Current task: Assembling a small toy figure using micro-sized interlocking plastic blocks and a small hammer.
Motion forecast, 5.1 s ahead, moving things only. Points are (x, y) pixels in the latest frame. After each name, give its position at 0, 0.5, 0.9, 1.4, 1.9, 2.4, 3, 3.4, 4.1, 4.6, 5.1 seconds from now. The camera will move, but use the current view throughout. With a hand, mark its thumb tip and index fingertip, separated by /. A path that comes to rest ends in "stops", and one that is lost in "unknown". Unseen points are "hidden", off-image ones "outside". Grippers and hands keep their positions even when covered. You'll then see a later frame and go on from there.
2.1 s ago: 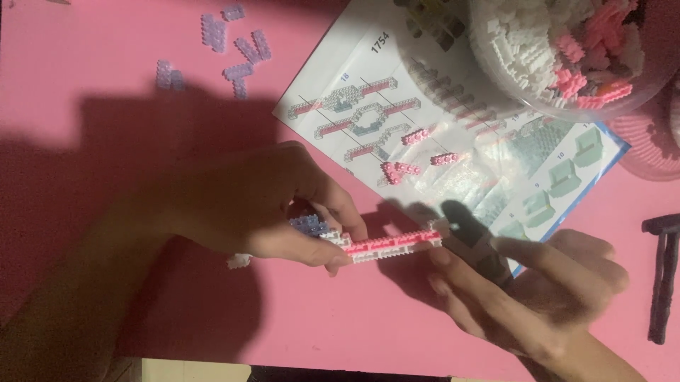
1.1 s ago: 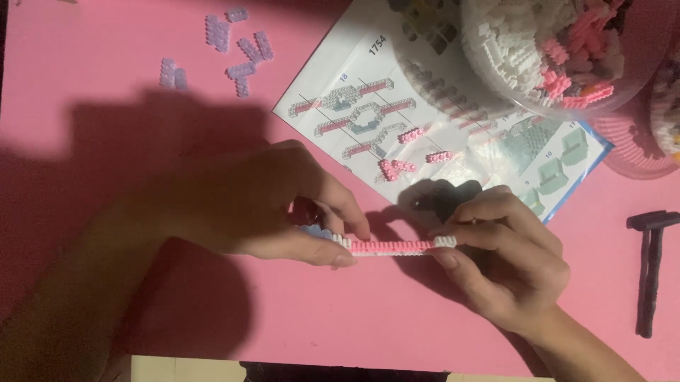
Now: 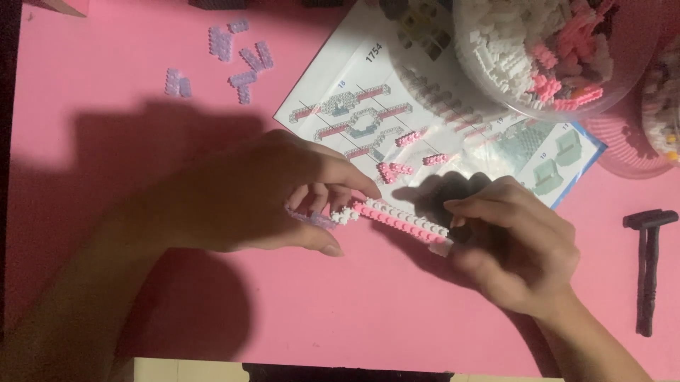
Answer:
pink, white and purple block assembly: (359, 209) (358, 218) (348, 230) (354, 235) (352, 235) (350, 234) (353, 235) (352, 240) (347, 242) (351, 243) (358, 240)
small black hammer: (648, 262) (648, 262) (648, 262) (648, 262) (648, 262) (648, 262) (648, 262) (648, 262) (648, 262) (645, 267) (471, 288)
left hand: (337, 253)/(376, 200) (337, 261)/(370, 217) (338, 266)/(292, 245) (346, 250)/(296, 220) (345, 259)/(290, 221) (354, 252)/(301, 223) (343, 252)/(301, 212) (347, 264)/(305, 220) (339, 272)/(306, 219) (348, 263)/(301, 217) (349, 248)/(305, 216)
right hand: (454, 257)/(457, 210) (419, 262)/(437, 221) (408, 244)/(413, 215) (431, 258)/(420, 249) (427, 243)/(426, 238) (420, 236)/(427, 230) (425, 224)/(428, 218) (391, 253)/(394, 229) (358, 276)/(362, 232) (604, 299)/(596, 296) (466, 303)/(459, 294)

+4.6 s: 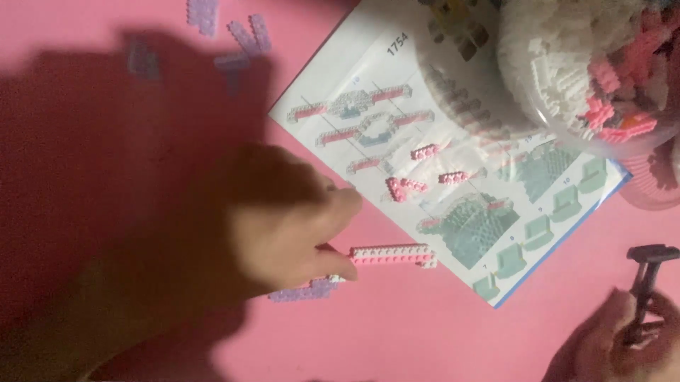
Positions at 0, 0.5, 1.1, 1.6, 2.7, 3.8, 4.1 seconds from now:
pink, white and purple block assembly: (356, 258) (363, 263) (346, 272) (345, 272) (353, 283) (360, 260) (357, 261)
small black hammer: (643, 289) (488, 314) (419, 291) (413, 301) (592, 288) stops
left hand: (350, 279)/(301, 226) (354, 264)/(307, 228) (354, 274)/(301, 232) (345, 260)/(300, 235) (386, 272)/(285, 247) (337, 148)/(389, 134) (334, 146)/(385, 132)
right hand: (595, 313)/(588, 310) (475, 329)/(467, 317) (405, 283)/(423, 303) (382, 273)/(408, 290) (375, 281)/(410, 255) (379, 261)/(384, 245) (378, 263)/(377, 246)

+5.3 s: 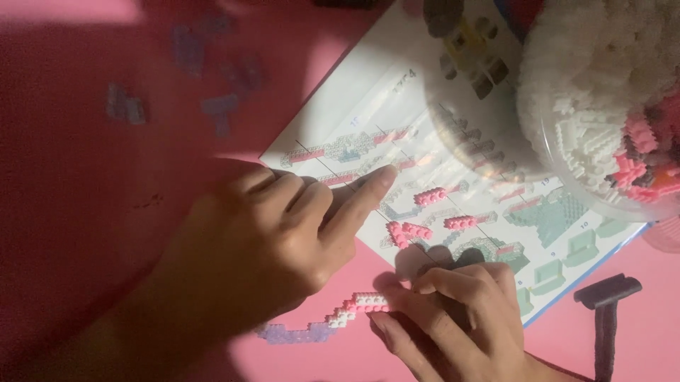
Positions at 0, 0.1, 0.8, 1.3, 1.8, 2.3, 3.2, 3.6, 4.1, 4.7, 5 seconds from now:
pink, white and purple block assembly: (352, 307) (352, 307) (361, 322) (355, 333) (330, 344) (339, 347) (352, 351) (352, 357) (347, 353) (344, 358) (345, 359)
small white block: hidden hidden hidden hidden hidden outside outside (380, 358) (352, 367) (354, 357) (357, 346)
left hand: (334, 181)/(389, 167) (345, 186)/(385, 172) (351, 208)/(393, 174) outside/(300, 374) (241, 362)/(273, 365) outside/(321, 350) (356, 380)/(323, 294) (350, 368)/(325, 303) (348, 367)/(324, 298) (345, 377)/(322, 300) (346, 371)/(321, 299)
right hand: (378, 308)/(390, 284) (378, 306)/(389, 284) (505, 323)/(516, 307) (635, 92)/(652, 104) outside outside/(405, 373) outside/(382, 374) (392, 381)/(385, 346) outside/(357, 361) (360, 373)/(367, 360) (361, 348)/(395, 363)

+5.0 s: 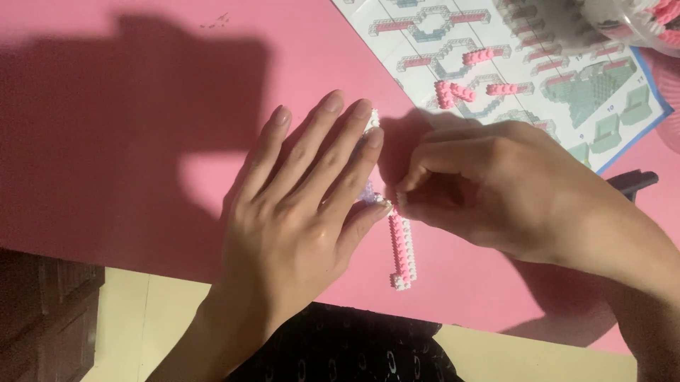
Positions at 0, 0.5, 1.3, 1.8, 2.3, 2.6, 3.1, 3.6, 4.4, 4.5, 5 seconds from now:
pink, white and purple block assembly: (390, 208) (393, 214) (399, 229) (443, 234) (466, 205) (426, 202) (424, 196) (419, 204) (429, 184) stops
small white block: (401, 199) (400, 207) (399, 219) (423, 227) (424, 204) (424, 192) (417, 185) (412, 194) (423, 174) (429, 176) (429, 176)
left hand: (399, 197)/(379, 125) (399, 203)/(381, 134) (410, 232)/(391, 178) (453, 265)/(437, 247) (495, 209)/(449, 218) (516, 8)/(467, 12) (427, 64)/(445, 3) (403, 50)/(437, 2) (397, 48)/(438, 9) (404, 51)/(441, 4) (436, 19)/outside
right hand: (405, 201)/(438, 209) (400, 205)/(418, 198) (453, 260)/(466, 253) (497, 279)/(541, 267) (485, 219)/(520, 197) (475, 198)/(497, 186) (470, 190)/(482, 163) (464, 192)/(472, 169) (495, 173)/(522, 149) (585, 137)/(596, 151) outside

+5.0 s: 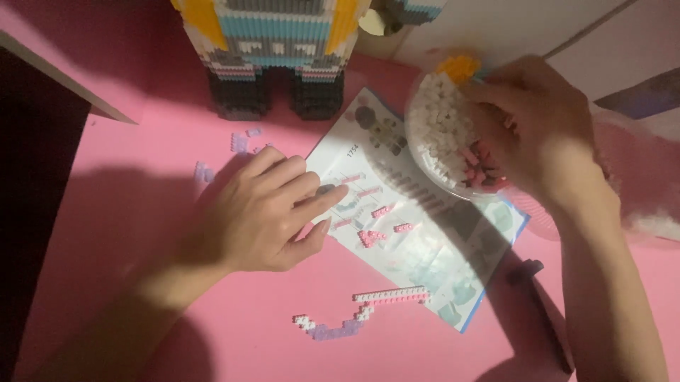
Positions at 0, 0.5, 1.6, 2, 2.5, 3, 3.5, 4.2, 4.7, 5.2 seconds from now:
small white block: hidden hidden (367, 276) (354, 266) (355, 264) (355, 272) (355, 278) (354, 285) stops
left hand: (325, 218)/(342, 192) (327, 214)/(335, 191) (363, 265)/(358, 272) (347, 258)/(327, 275) (358, 254)/(322, 270) (351, 267)/(341, 274) (351, 285)/(346, 276) (353, 289)/(325, 286) (352, 278)/(317, 285) (353, 292)/(319, 291)
right hand: (480, 106)/(465, 93) (459, 95)/(454, 83) (373, 310)/(383, 288) (378, 306)/(376, 279) (379, 303)/(373, 284) (374, 299)/(374, 282) (362, 309)/(367, 276) (373, 303)/(367, 283) (366, 302)/(362, 283) (356, 319)/(358, 282)

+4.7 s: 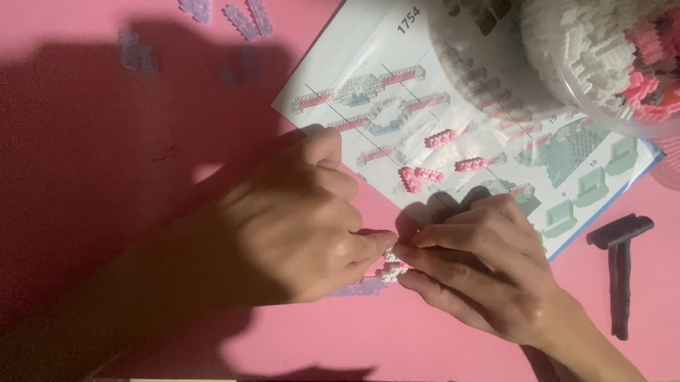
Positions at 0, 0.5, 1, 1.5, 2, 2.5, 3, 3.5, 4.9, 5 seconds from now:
pink, white and purple block assembly: (395, 267) (389, 272) (385, 275) (389, 271) (391, 268) (399, 266) (402, 266) (428, 283) (412, 278) (413, 278)
small white block: (389, 253) (389, 252) (389, 252) (389, 251) (392, 247) (393, 253) (394, 252) (414, 267) (403, 262) (403, 260)
left hand: (390, 245)/(337, 250) (388, 262)/(338, 252) (390, 251)/(342, 250) (391, 259)/(350, 244) (386, 255)/(381, 240) (401, 246)/(341, 250) (377, 222)/(334, 251) (409, 252)/(355, 275) (390, 235)/(340, 267) (392, 244)/(352, 264)
right hand: (405, 273)/(401, 248) (389, 296)/(398, 249) (381, 304)/(391, 255) (381, 324)/(386, 260) (392, 326)/(388, 253) (415, 267)/(424, 246) (420, 272)/(425, 246) outside (571, 369)/(595, 340) (527, 301)/(514, 296)

